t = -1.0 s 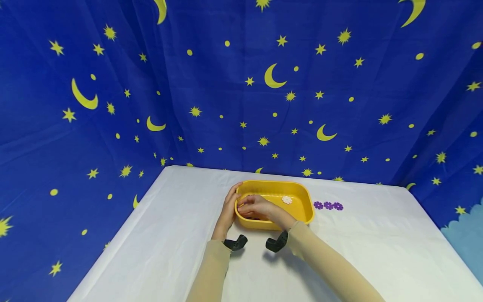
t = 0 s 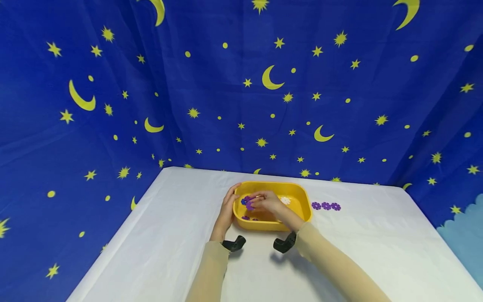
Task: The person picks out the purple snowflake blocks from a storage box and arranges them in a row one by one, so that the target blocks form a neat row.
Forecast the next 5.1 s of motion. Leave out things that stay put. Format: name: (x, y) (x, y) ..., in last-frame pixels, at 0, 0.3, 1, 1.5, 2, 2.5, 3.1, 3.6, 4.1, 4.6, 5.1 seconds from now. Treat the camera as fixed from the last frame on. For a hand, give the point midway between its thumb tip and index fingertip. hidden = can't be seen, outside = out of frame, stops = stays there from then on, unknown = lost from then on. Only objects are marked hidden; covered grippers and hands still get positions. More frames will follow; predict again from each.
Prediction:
purple snowflake block: (250, 206) (262, 200) (294, 192) (314, 189) (330, 194) (342, 198) (346, 205) stops
right hand: (250, 201) (262, 195) (294, 187) (316, 186) (331, 191) (342, 196) (347, 203) (347, 204) (350, 202) (344, 193) (319, 187)

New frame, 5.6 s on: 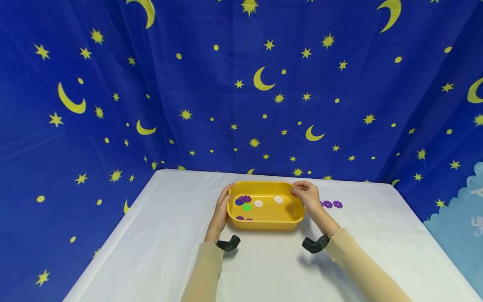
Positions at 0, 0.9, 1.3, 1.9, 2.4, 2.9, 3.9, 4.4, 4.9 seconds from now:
purple snowflake block: (240, 218) (240, 218) (240, 218) (240, 218) (240, 217) (240, 216) (256, 202) (273, 197) (290, 191)
right hand: (291, 187) (256, 198) (246, 207) (238, 211) (234, 214) (236, 216) (256, 197) (273, 192) (291, 185)

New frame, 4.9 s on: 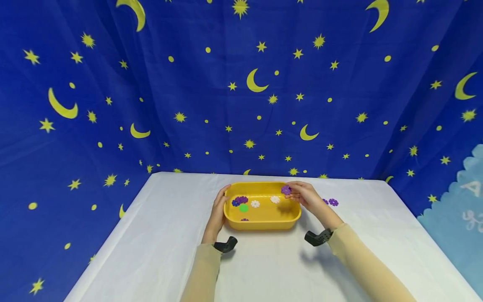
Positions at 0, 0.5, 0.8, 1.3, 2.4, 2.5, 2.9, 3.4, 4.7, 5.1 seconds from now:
purple snowflake block: (286, 190) (306, 189) (321, 191) (338, 194) (343, 201) stops
right hand: (287, 185) (306, 184) (321, 185) (339, 190) (350, 198) (351, 198) (344, 194) (333, 189) (288, 182) (274, 186)

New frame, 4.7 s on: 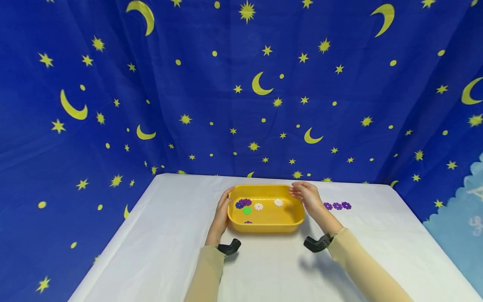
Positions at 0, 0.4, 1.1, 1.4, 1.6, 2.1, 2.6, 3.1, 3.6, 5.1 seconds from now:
purple snowflake block: (248, 202) (248, 202) (248, 202) (248, 202) (248, 202) (247, 202) (243, 199) stops
right hand: (293, 184) (278, 188) (260, 194) (256, 196) (255, 195) (254, 195) (248, 194) (246, 189) (241, 191) (240, 200)

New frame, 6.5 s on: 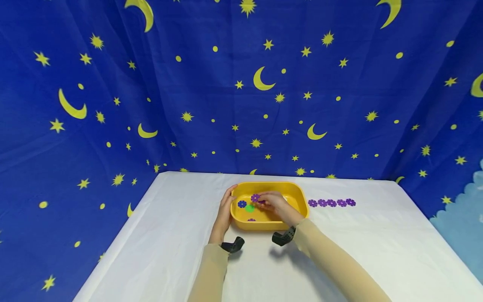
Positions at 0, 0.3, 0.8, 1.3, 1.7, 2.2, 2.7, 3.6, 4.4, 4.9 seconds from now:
purple snowflake block: (255, 197) (257, 199) (263, 198) (272, 195) (287, 190) (313, 184) (333, 187) (354, 194) (359, 199) (361, 201)
right hand: (257, 198) (259, 200) (261, 199) (269, 195) (285, 190) (309, 183) (329, 186) (351, 194) (359, 200) (365, 201)

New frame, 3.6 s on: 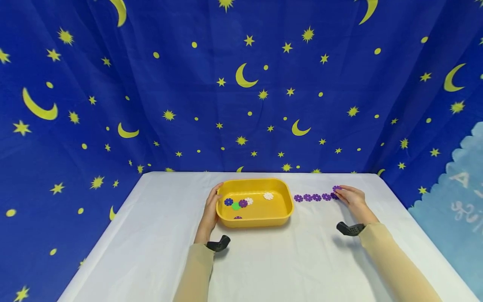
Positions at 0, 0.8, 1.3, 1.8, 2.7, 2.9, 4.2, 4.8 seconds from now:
purple snowflake block: (337, 189) (342, 193) stops
right hand: (335, 188) (343, 193) (348, 195) (349, 195) (311, 181) (298, 180) (250, 190) (239, 198)

